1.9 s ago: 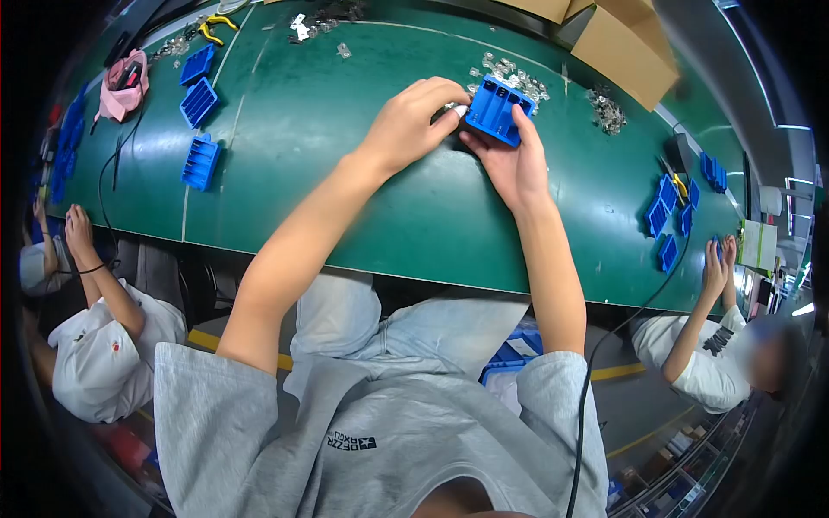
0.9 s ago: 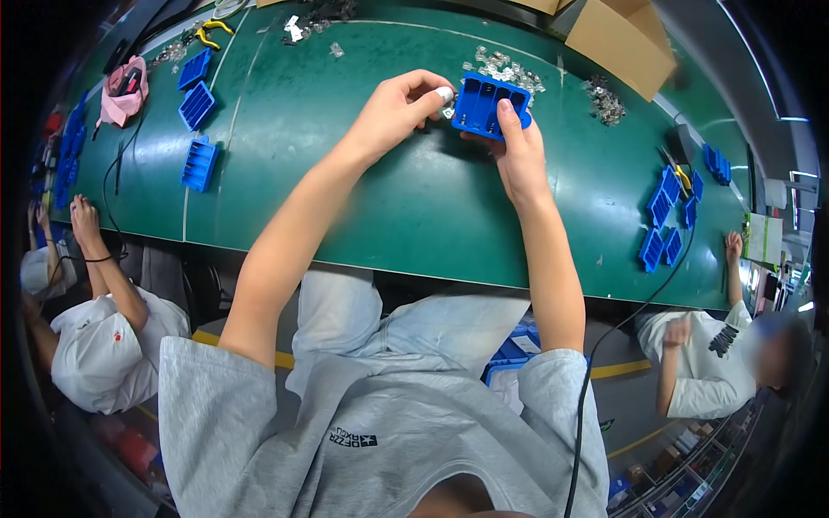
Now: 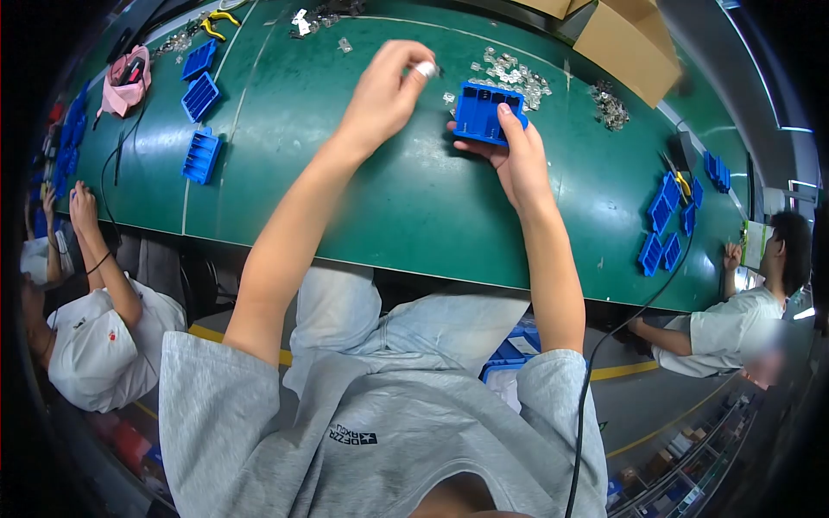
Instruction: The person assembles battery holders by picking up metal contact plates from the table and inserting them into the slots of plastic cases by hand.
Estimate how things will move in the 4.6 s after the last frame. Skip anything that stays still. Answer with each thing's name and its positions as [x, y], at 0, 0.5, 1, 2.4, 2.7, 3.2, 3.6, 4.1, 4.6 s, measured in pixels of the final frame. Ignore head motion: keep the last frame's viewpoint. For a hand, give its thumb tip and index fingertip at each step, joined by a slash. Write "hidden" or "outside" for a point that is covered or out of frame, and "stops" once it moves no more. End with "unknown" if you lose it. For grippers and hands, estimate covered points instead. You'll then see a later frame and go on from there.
blue plastic battery case: [488, 114] [461, 128] [466, 128] [473, 124] [298, 42] [165, 162] stops
blue plastic battery case: [650, 255] [650, 255] [650, 255] [650, 255] [650, 255] [657, 246] [645, 228] [451, 80] [482, 116]
small metal contact plate: [438, 69] [474, 102] hidden hidden hidden hidden hidden hidden hidden
left hand: [431, 65]/[431, 56] [460, 102]/[462, 90] [462, 103]/[464, 92] [456, 86]/[465, 94] [264, 40]/[262, 40] [149, 175]/[148, 178] [198, 46]/[203, 36] [429, 59]/[439, 52] [455, 94]/[459, 71]
right hand: [505, 102]/[478, 100] [477, 114]/[450, 113] [490, 112]/[461, 110] [526, 100]/[475, 100] [641, 140]/[614, 136] [648, 241]/[671, 247] [629, 227]/[655, 225] [459, 114]/[499, 71] [491, 103]/[473, 101]

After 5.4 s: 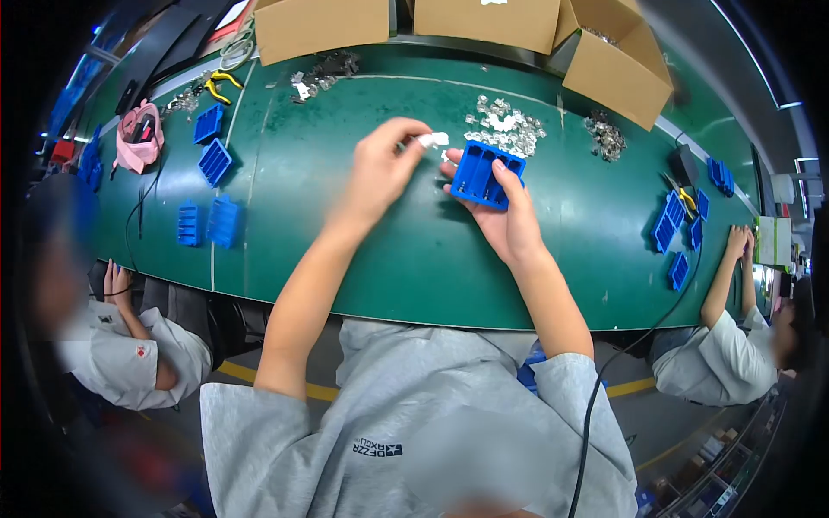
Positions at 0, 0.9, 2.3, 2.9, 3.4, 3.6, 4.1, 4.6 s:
blue plastic battery case: [488, 176] [488, 175] [463, 191] [471, 193] [473, 196] [476, 193] [583, 155] [594, 155]
small metal contact plate: [439, 137] [451, 157] hidden hidden hidden hidden hidden hidden
left hand: [425, 140]/[427, 132] [437, 156]/[440, 153] [448, 165]/[451, 160] [461, 170]/[463, 164] [466, 180]/[464, 166] [463, 172]/[464, 167] [466, 137]/[469, 126] [472, 143]/[482, 135]
right hand: [500, 159]/[471, 149] [496, 162]/[480, 153] [472, 178]/[455, 169] [473, 181]/[469, 170] [470, 181]/[473, 173] [477, 176]/[475, 173] [617, 152]/[577, 137] [628, 160]/[593, 136]

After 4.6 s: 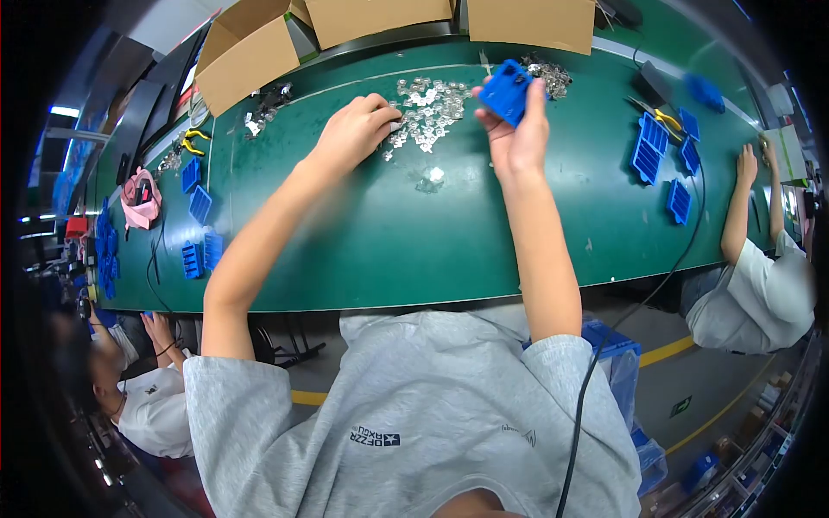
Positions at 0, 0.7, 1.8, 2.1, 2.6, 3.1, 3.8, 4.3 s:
blue plastic battery case: [506, 92] [522, 93] [403, 145] [404, 142] [393, 141] [392, 145] [439, 159] [440, 144]
small metal contact plate: hidden [461, 110] [382, 129] [379, 124] hidden hidden hidden hidden
left hand: [390, 126]/[398, 115] [449, 112]/[454, 102] [370, 138]/[374, 126] [371, 125]/[382, 123] [361, 125]/[390, 126] [357, 130]/[387, 123] [506, 93]/[518, 81] [512, 72]/[512, 66]
right hand: [546, 83]/[503, 75] [554, 84]/[517, 79] [409, 126]/[393, 141] [411, 125]/[393, 136] [388, 137]/[383, 124] [381, 159]/[384, 129] [472, 128]/[399, 148] [465, 120]/[401, 134]

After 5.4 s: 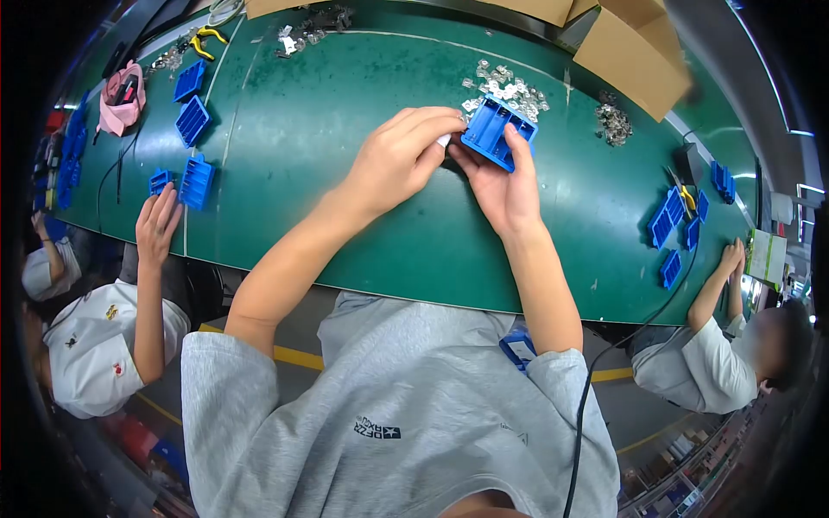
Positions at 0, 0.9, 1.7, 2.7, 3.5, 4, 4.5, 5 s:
blue plastic battery case: [499, 133] [500, 131] [441, 163] [446, 167] [442, 173] [229, 119] [158, 171] [158, 171]
blue plastic battery case: hidden [651, 271] [651, 271] [651, 271] [651, 271] [651, 271] [626, 258] [442, 105]
left hand: [435, 141]/[460, 125] [433, 130]/[451, 112] [435, 133]/[442, 124] [447, 139]/[452, 130] [446, 147]/[454, 136] [210, 103]/[214, 94] [235, 71]/[229, 52] [440, 96]/[445, 74]
right hand: [516, 124]/[480, 116] [518, 125]/[485, 116] [444, 152]/[420, 155] [472, 140]/[446, 146] [466, 139]/[448, 143] [624, 248]/[637, 232] [618, 259]/[642, 251] [499, 142]/[513, 110]

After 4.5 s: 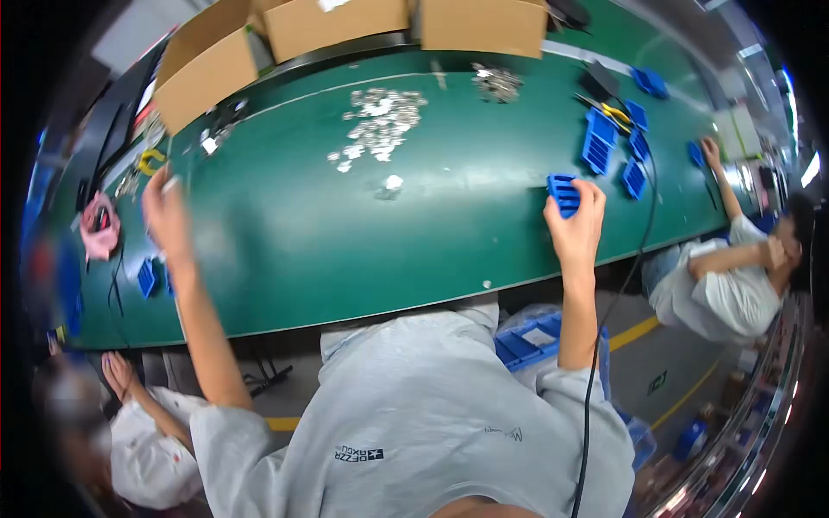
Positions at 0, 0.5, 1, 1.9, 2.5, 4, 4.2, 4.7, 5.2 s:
blue plastic battery case: [563, 196] [317, 144] [366, 169] [374, 168] [379, 158] [364, 192] [366, 195] [416, 141] [429, 130]
small metal contact plate: hidden hidden hidden [337, 188] [347, 167] hidden hidden hidden hidden
left hand: [171, 181]/[163, 169] [306, 139]/[310, 120] [199, 154]/[188, 152] [333, 188]/[334, 176] [340, 171]/[344, 166] [341, 177]/[343, 170] [344, 182]/[345, 177] [341, 107]/[342, 96] [373, 114]/[377, 105]
right hand: [554, 200]/[574, 181] [359, 150]/[376, 119] [366, 150]/[356, 156] [384, 143]/[353, 155] [387, 136]/[368, 144] [355, 172]/[358, 172] [351, 179]/[358, 179] [426, 115]/[409, 127] [444, 106]/[427, 118]

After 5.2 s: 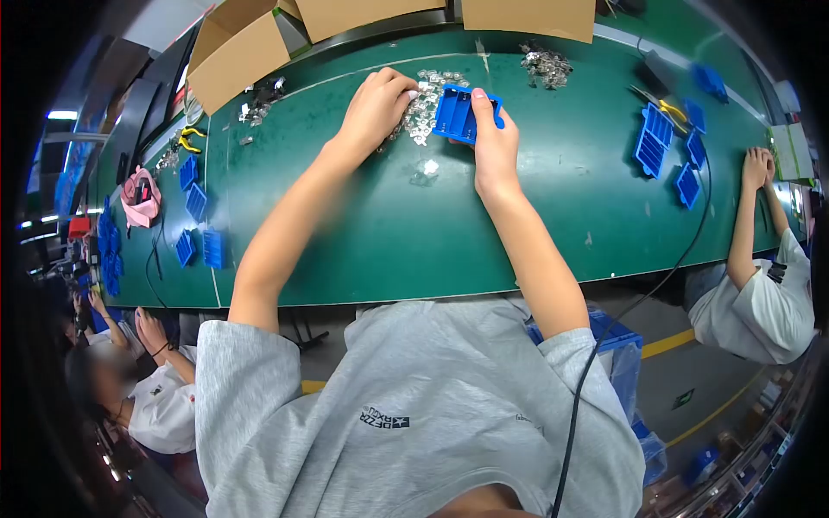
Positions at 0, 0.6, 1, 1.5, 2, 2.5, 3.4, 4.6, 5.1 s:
blue plastic battery case: [466, 115] [468, 113] [467, 114] [444, 119] [410, 143] [408, 146] [399, 147] [436, 125] [425, 131]
small metal contact plate: hidden hidden [415, 104] [382, 100] [383, 123] [391, 125] hidden hidden hidden
small metal contact plate: hidden hidden hidden hidden hidden hidden hidden [536, 61] [512, 56]
left hand: [410, 96]/[414, 86] [396, 99]/[401, 87] [407, 107]/[408, 94] [375, 100]/[379, 96] [375, 124]/[378, 116] [380, 128]/[382, 120] [365, 128]/[395, 121] [527, 63]/[534, 57] [506, 56]/[506, 50]
right hand: [482, 91]/[465, 103] [481, 89]/[466, 100] [479, 89]/[464, 100] [461, 98]/[441, 106] [424, 122]/[402, 134] [422, 124]/[402, 137] [395, 154]/[399, 126] [449, 117]/[424, 121] [436, 124]/[410, 134]

